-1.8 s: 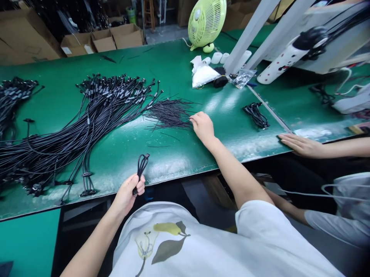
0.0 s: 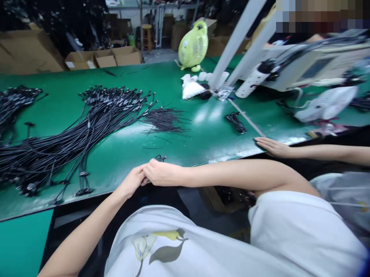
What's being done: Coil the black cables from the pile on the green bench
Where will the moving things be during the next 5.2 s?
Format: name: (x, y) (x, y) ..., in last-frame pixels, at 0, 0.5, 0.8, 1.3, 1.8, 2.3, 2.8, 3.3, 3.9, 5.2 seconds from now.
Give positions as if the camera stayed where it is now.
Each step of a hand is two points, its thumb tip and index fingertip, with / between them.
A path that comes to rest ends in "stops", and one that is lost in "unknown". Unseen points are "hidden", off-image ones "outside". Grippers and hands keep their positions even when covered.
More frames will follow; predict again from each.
black cable: (158, 160) (164, 158) (144, 148) (122, 167) (127, 169) (144, 164) (216, 127) hidden hidden (234, 130)
left hand: (153, 170)/(148, 176) (154, 172)/(150, 173) (146, 157)/(148, 153) (119, 151)/(137, 161) (133, 160)/(138, 155) (145, 167)/(143, 161) (110, 165)/(104, 153) (84, 149)/(81, 145) (65, 142)/(69, 138) (96, 159)/(103, 155)
right hand: (149, 176)/(153, 174) (145, 173)/(149, 171) (141, 159)/(140, 160) (136, 166)/(139, 171) (133, 169)/(140, 175) (147, 170)/(148, 165) (223, 134)/(223, 131) unknown

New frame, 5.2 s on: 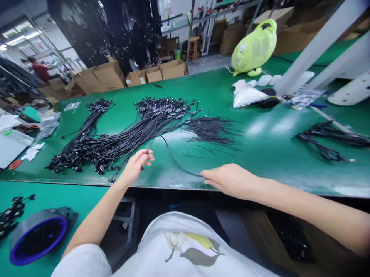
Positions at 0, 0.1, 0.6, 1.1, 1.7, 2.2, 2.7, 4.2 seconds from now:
black cable: (172, 158) (177, 153) (153, 147) (176, 166) (179, 172) (183, 186) (184, 197) hidden
left hand: (147, 156)/(151, 154) (166, 163)/(170, 162) (128, 153)/(136, 147) (174, 171)/(177, 176) (174, 172)/(175, 185) (183, 188)/(182, 202) (188, 198)/(180, 203) (184, 176)/(187, 178)

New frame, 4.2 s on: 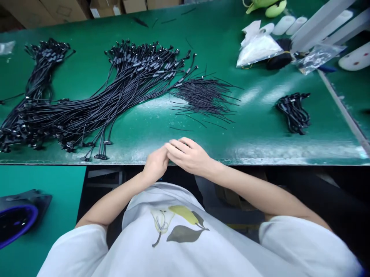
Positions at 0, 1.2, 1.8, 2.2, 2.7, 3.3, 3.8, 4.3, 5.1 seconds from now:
black cable: hidden (159, 138) (148, 176) (158, 152) (152, 151) (177, 144) (223, 131) (282, 113) (282, 113)
left hand: (169, 155)/(173, 156) (163, 153)/(168, 148) (149, 141)/(166, 154) (154, 158)/(176, 167) (158, 150)/(163, 149) (175, 148)/(177, 143) (127, 140)/(128, 135) (113, 122)/(117, 120) (66, 150)/(77, 149)
right hand: (172, 156)/(169, 159) (164, 147)/(167, 150) (158, 160)/(161, 166) (165, 154)/(168, 160) (163, 158)/(164, 165) (180, 149)/(181, 148) unknown

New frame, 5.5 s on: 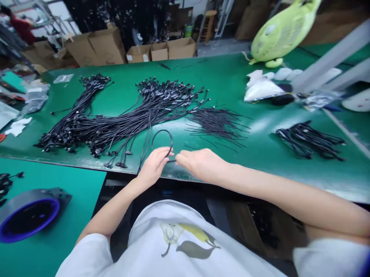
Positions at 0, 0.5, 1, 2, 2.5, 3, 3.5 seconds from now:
black cable: (164, 138) (155, 140) (162, 142) (184, 162) (186, 178) (186, 174) (187, 195)
left hand: (167, 157)/(171, 157) (131, 148)/(137, 141) (124, 144)/(132, 147) (176, 163)/(176, 179) (183, 186)/(180, 200) (181, 179)/(181, 191) (185, 193)/(179, 200)
right hand: (181, 161)/(184, 162) (203, 155)/(199, 156) (225, 139)/(217, 142) (189, 154)/(185, 163) (189, 155)/(181, 164) (183, 190)/(181, 182) (187, 198)/(191, 194)

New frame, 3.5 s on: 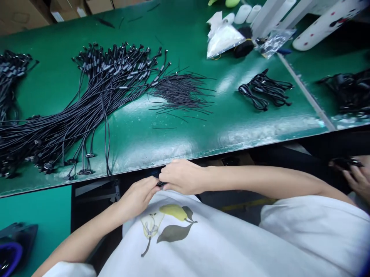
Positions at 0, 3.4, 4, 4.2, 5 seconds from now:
black cable: (161, 184) (196, 153) (184, 162) (189, 162) (192, 117)
right hand: (161, 187)/(166, 181) (176, 161)/(167, 161) (176, 163)/(170, 163) (177, 166)/(175, 167) (198, 128)/(191, 124)

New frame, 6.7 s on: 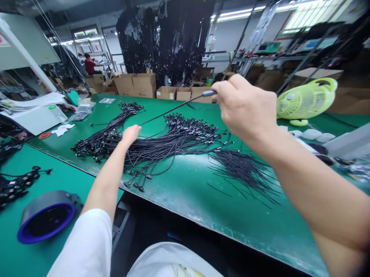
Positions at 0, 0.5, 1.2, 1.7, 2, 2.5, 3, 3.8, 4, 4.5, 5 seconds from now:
black cable: (172, 109) (227, 118) (199, 187) (197, 195) (201, 202) (204, 214) (216, 219) (199, 234) (200, 233) (212, 217) (221, 202)
left hand: (141, 127)/(141, 130) (143, 124)/(141, 129) (189, 190)/(196, 199) (197, 191)/(197, 194) (199, 198)/(201, 209) (203, 219)/(199, 229) (210, 214)/(213, 233) (205, 242)/(196, 247) (205, 238)/(196, 243) (211, 220)/(205, 228) (224, 205)/(223, 204)
right hand: (213, 95)/(212, 96) (333, 121)/(305, 121) (239, 169)/(237, 173) (213, 223)/(216, 230) (208, 194)/(205, 196) (218, 198)/(204, 198) (234, 190)/(214, 192) (203, 241)/(201, 237) (203, 238)/(200, 238) (272, 177)/(269, 177) (254, 198)/(252, 200)

